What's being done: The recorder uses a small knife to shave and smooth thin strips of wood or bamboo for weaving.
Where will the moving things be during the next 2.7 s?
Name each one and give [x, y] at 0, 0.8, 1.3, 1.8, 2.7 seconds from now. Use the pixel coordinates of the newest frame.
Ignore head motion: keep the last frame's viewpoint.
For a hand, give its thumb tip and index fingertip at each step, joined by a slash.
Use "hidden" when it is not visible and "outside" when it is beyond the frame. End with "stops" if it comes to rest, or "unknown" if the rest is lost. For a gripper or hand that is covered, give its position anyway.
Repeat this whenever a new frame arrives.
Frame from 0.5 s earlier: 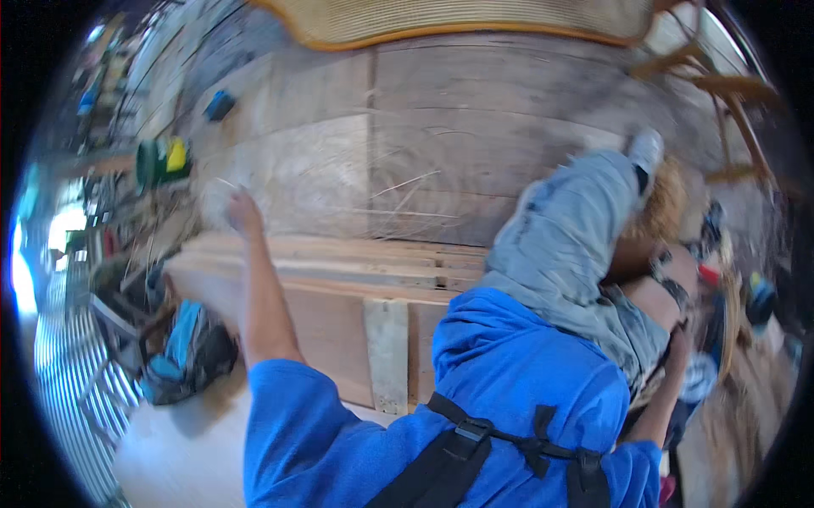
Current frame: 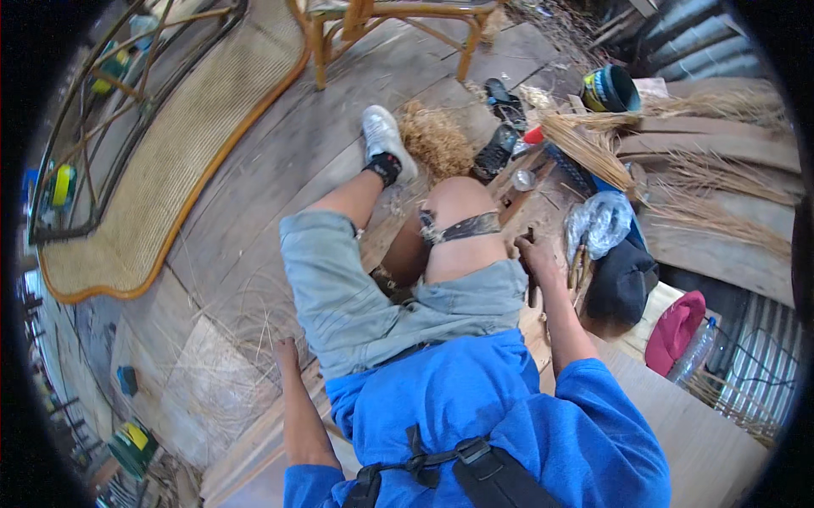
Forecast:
black-handled snips: [532, 269] [555, 304] stops
left hand: [287, 337]/[288, 340] [284, 224]/[274, 216] [285, 225]/[277, 220] [280, 228]/[275, 223] [414, 230]/[462, 251]
right hand: [518, 239]/[519, 246] [593, 141]/[596, 146] [573, 129]/[571, 130] [574, 136]/[574, 140] [445, 275]/[436, 266]

